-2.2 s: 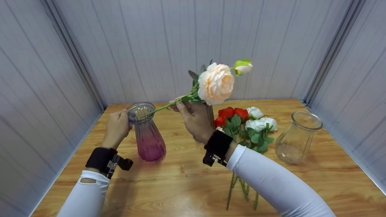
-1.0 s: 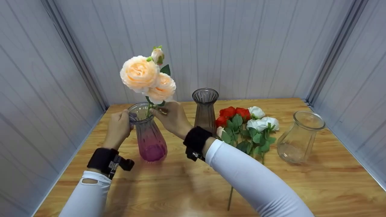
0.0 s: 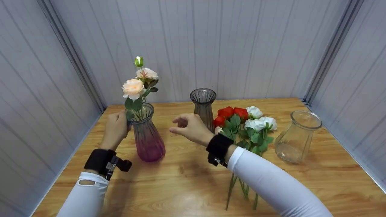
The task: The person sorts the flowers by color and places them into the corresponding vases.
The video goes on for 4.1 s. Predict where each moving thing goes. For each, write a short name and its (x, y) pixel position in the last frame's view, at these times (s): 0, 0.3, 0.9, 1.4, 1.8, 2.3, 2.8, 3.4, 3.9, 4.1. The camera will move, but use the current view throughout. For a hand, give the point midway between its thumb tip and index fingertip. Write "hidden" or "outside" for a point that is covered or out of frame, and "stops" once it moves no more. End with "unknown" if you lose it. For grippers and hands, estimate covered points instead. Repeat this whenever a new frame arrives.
peach rose: (221, 132) (221, 132) (221, 132) (221, 132) (221, 132) (223, 135) (229, 124) (232, 119) (240, 115) (240, 115)
right hand: (170, 125) (183, 127) (211, 130) (229, 149) (231, 156) (232, 154) (229, 145) (227, 138) (225, 130) (224, 129)

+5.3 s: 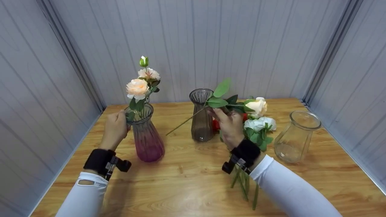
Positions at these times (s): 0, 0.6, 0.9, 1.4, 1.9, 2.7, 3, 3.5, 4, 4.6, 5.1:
peach rose: (232, 105) (225, 94) (215, 89) (194, 92) (176, 104) (148, 122) stops
left hand: (122, 116) (122, 116) (122, 117) (122, 116) (122, 117) (123, 116) (123, 117) (121, 121) (132, 134) (168, 127) (186, 110)
right hand: (212, 103) (204, 89) (195, 86) (172, 91) unknown

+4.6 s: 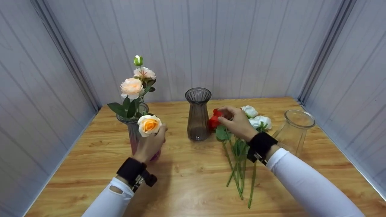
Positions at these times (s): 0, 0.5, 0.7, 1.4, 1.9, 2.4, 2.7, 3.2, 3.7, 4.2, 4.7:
red rose: (234, 115) (234, 115) (234, 115) (234, 115) (234, 115) (234, 116) (235, 117) (236, 108) (253, 97) (275, 107) (304, 117)
left hand: (164, 126) (181, 109) (184, 104) (186, 94) (188, 96) stops
right hand: (216, 114) (224, 120) (227, 123) (235, 144) (234, 145) (234, 143) (232, 138) (229, 129) (232, 122) (235, 119) (252, 113)

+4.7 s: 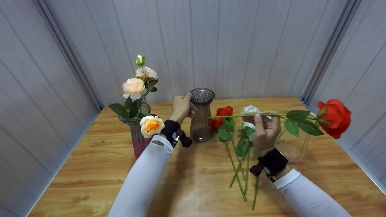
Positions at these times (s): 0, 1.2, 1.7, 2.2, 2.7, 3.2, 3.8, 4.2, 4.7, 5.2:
red rose: (311, 118) (274, 100) (246, 87) (228, 81) (218, 78) (201, 87) stops
red rose: (226, 114) (226, 114) (226, 114) (226, 114) (226, 114) (226, 114) (226, 114) (228, 117) (226, 116) (233, 106)
right hand: (256, 113) (228, 96) (213, 94) (208, 101) (206, 96) (216, 107) (231, 135) (232, 139) (232, 134) (232, 127)

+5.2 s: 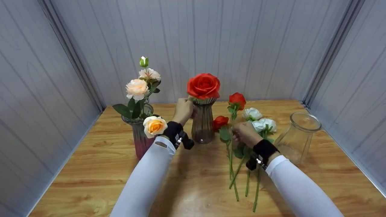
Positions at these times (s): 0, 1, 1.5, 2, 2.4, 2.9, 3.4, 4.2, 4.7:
red rose: (235, 108) (280, 96) (287, 123) (297, 135) (284, 114) (260, 94) (234, 87) (221, 83) (220, 86)
right hand: (233, 129) (244, 114) (247, 113) (251, 109) (239, 102) (222, 96) (211, 102) (205, 102) (218, 107)

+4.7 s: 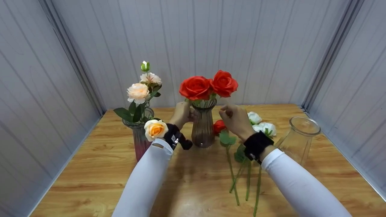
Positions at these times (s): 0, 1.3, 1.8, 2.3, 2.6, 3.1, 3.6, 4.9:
red rose: (221, 130) (229, 128) (236, 116) (249, 103) (265, 99) (286, 104) (307, 102) (246, 86)
right hand: (218, 111) (226, 148) (229, 133) (236, 121) (241, 117) (250, 112) (262, 98) (218, 97)

